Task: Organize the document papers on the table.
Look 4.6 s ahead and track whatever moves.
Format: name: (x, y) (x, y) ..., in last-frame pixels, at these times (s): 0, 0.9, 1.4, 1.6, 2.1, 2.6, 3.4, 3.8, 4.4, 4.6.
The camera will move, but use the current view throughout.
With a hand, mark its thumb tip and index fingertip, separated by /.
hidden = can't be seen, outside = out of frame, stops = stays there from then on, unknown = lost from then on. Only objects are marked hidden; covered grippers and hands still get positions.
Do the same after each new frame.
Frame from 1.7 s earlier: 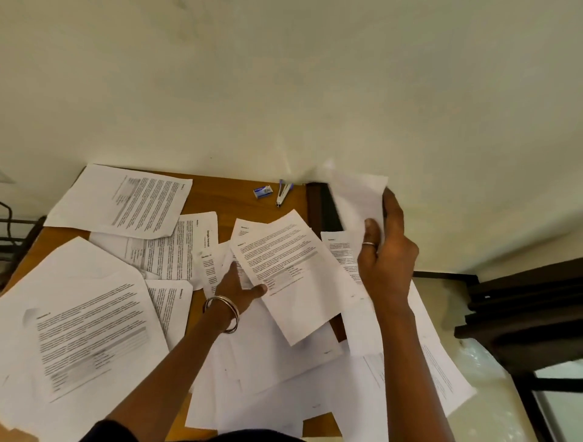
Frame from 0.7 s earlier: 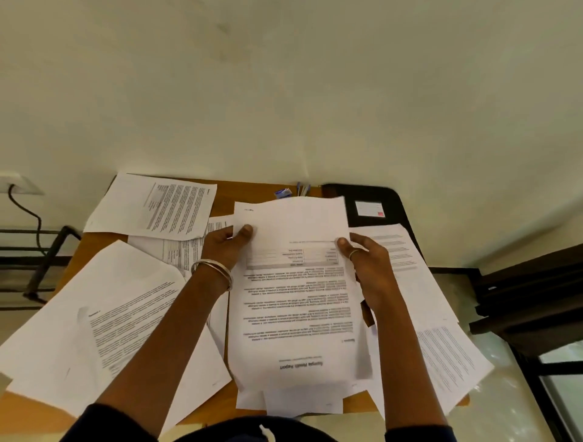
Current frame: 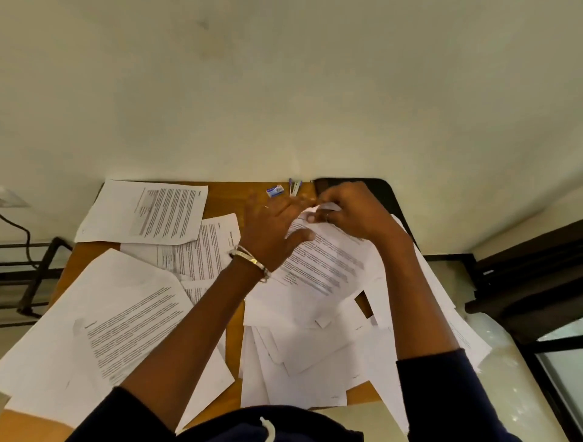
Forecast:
Sample Health Report title page: (310, 264) (291, 274) (298, 282) (304, 275) (309, 270) (307, 259) (296, 261) (286, 262) (241, 250) (212, 259)
printed sheet with text and table: (322, 260) (322, 260) (322, 260) (322, 260) (322, 260) (322, 260) (322, 260) (322, 260) (322, 260) (314, 250)
left hand: (316, 223)/(305, 198) (251, 208)/(250, 211) (253, 209)/(254, 221) (258, 211)/(261, 224) (263, 206)/(265, 214) (258, 201)/(259, 208) (236, 205)/(233, 211) (220, 197)/(232, 209) (202, 248)/(203, 245) (174, 257)/(169, 260)
right hand: (310, 212)/(316, 212) (358, 222)/(356, 221) (355, 216)/(356, 221) (358, 209)/(356, 220) (367, 206)/(366, 219) (361, 199)/(362, 212) (351, 198)/(348, 212) (346, 206)/(347, 214) (326, 260)/(327, 256) (296, 293)/(300, 286)

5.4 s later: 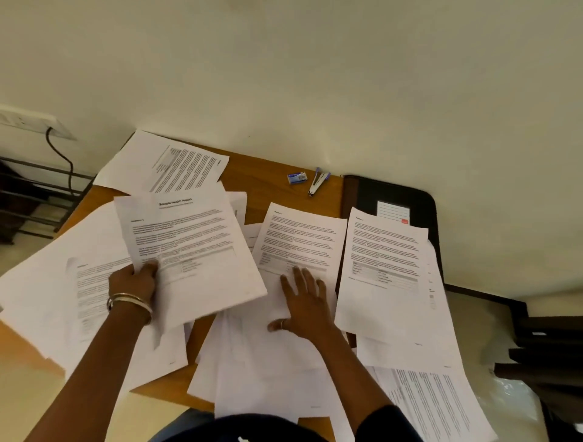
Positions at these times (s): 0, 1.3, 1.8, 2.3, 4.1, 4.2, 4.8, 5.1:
Sample Health Report title page: (189, 255) (181, 239) (171, 243) (163, 246) (157, 250) (160, 251) (173, 266) (204, 261)
printed sheet with text and table: (296, 264) (282, 304) (282, 304) (282, 300) (368, 265) stops
printed sheet with text and table: (383, 273) (398, 234) (343, 242) (328, 215) stops
printed sheet with black corner mark: hidden (262, 229) (262, 229) (262, 229) hidden hidden (283, 279) (283, 279)
right hand: (268, 324)/(285, 274) (419, 246)/(419, 224) (346, 308)/(343, 289) (235, 313)/(268, 283) unknown

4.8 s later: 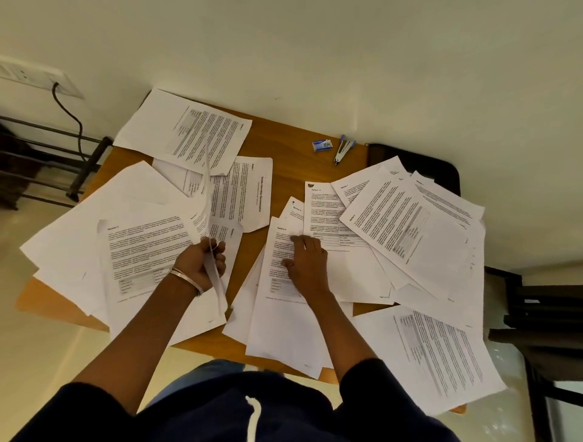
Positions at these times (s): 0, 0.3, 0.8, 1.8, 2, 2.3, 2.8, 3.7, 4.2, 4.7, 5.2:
Sample Health Report title page: (210, 228) (239, 224) (185, 187) (206, 165) (204, 166) (194, 172) (187, 179) (147, 173) (233, 168) (277, 196) (283, 200)
printed sheet with text and table: (408, 232) (408, 232) (408, 232) (408, 232) (408, 232) (408, 232) (408, 232) (408, 232) (408, 232) (368, 230) (274, 228)
printed sheet with text and table: (363, 182) (363, 182) (363, 182) (363, 182) (363, 182) (363, 182) (363, 182) (363, 182) (363, 182) (363, 182) (385, 177)
printed sheet with black corner mark: (342, 242) (342, 242) (342, 242) (342, 242) (342, 242) (342, 242) (342, 242) (342, 242) (335, 247) (273, 182) (273, 182)
printed sheet with text and table: (287, 301) (287, 301) (289, 300) (292, 299) (282, 296) (276, 294) (283, 307) (277, 309) (300, 323) stops
left hand: (213, 240)/(218, 243) (218, 240)/(234, 238) (164, 206)/(162, 207) (190, 176)/(186, 160) (185, 178)/(179, 163) (173, 182)/(168, 168) (168, 185)/(159, 166) (132, 190)/(121, 170) (213, 189)/(204, 167) (255, 209)/(247, 189) (262, 210)/(253, 191)
right hand: (284, 260)/(294, 237) (284, 246)/(290, 210) (294, 237)/(292, 232) (305, 234)/(310, 222) (301, 230)/(304, 217) (289, 224)/(285, 220) (315, 239)/(310, 232) (274, 286)/(287, 254) (335, 261)/(356, 242) (361, 257)/(374, 242) (388, 246)/(406, 229)

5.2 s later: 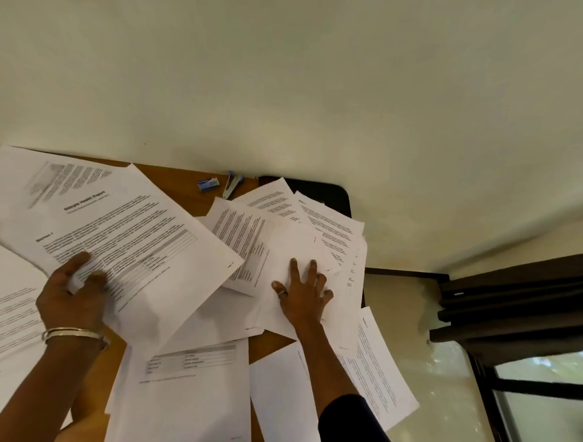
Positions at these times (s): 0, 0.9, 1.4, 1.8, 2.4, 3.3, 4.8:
Sample Health Report title page: (135, 255) (172, 257) (228, 265) (258, 313) (256, 316) (213, 288) (227, 313)
printed sheet with text and table: (278, 208) (238, 210) stops
printed Section 2 sheet: (355, 269) (355, 269) (355, 269) (355, 269) (342, 299) (311, 233) (292, 287)
printed sheet with text and table: (332, 242) (312, 255) (315, 238) stops
printed sheet with text and table: (342, 378) (342, 378) (322, 386) (337, 400) (311, 411) stops
left hand: (103, 272)/(89, 253) (148, 271)/(139, 250) (197, 277)/(197, 255) (231, 306)/(239, 285) (230, 306)/(236, 285) (184, 286)/(187, 266) (189, 295)/(183, 288)
right hand: (279, 281)/(297, 259) (318, 297)/(330, 285) (387, 382)/(420, 408) (409, 406)/(427, 395) (338, 318)/(356, 321) (366, 261)/(364, 252) (303, 244)/(318, 240)

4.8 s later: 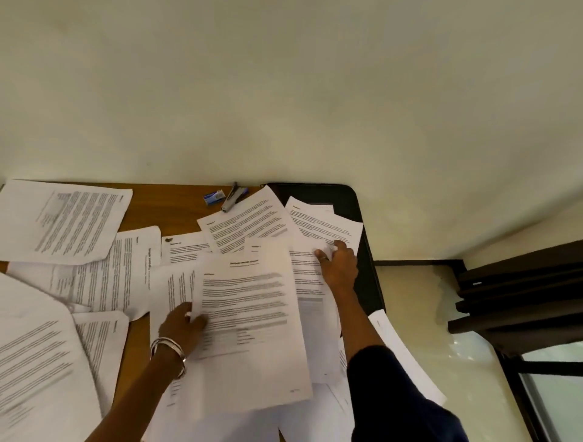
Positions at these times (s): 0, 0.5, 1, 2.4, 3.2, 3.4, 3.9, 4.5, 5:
Sample Health Report title page: (248, 328) (174, 242) (136, 173) (142, 191) outside (64, 239) (211, 309) (227, 314) (238, 319)
printed Section 2 sheet: (310, 296) (291, 298) (223, 295) (177, 325) (252, 295) (253, 285) (287, 271) (294, 266) hidden
left hand: (208, 314)/(201, 307) (139, 259)/(140, 237) (149, 213)/(164, 232) (128, 252)/(118, 245) outside (53, 231)/(29, 187) (168, 290)/(149, 270) (184, 292)/(164, 273) (185, 295)/(187, 279)
right hand: (316, 250)/(330, 244) (336, 238)/(332, 241) (282, 210)/(279, 229) (272, 212)/(273, 237) (297, 269)/(299, 266) (275, 265)/(276, 262) (273, 280)/(269, 270) (283, 274)/(279, 262) (292, 274)/(287, 279)

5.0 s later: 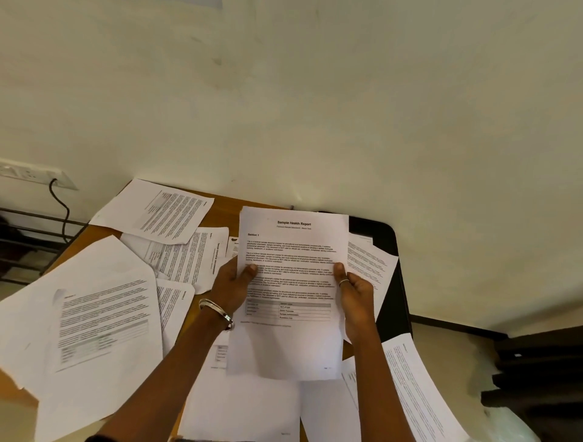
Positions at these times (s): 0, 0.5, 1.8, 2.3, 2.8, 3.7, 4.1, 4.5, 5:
Sample Health Report title page: (290, 292) (285, 287) (259, 303) (244, 277) (203, 274) (165, 273) (193, 280) (171, 296) (152, 295)
printed sheet with text and table: (235, 217) (235, 217) (235, 217) (299, 248) (326, 256) (314, 267) (340, 273) (331, 271) (331, 271)
printed sheet with black corner mark: (254, 253) (254, 253) (254, 253) (254, 253) (254, 253) (254, 253) (254, 253) (266, 297) (278, 301)
printed sheet with text and table: (372, 272) (372, 272) (372, 272) (372, 272) (384, 286) (382, 292) stops
left hand: (254, 265)/(257, 255) (252, 260)/(257, 251) (233, 305)/(243, 299) (212, 279)/(214, 270) (187, 288)/(181, 283) (156, 289)/(148, 285) (170, 293)/(167, 287) (144, 309)/(142, 301) (126, 312)/(121, 306)
right hand: (338, 264)/(333, 267) (352, 234)/(350, 235) (298, 313)/(296, 308) (326, 285)/(347, 284) (338, 307)/(358, 308) (347, 294)/(358, 292) (363, 306)/(373, 312) (258, 295)/(277, 277) (220, 337)/(242, 316)

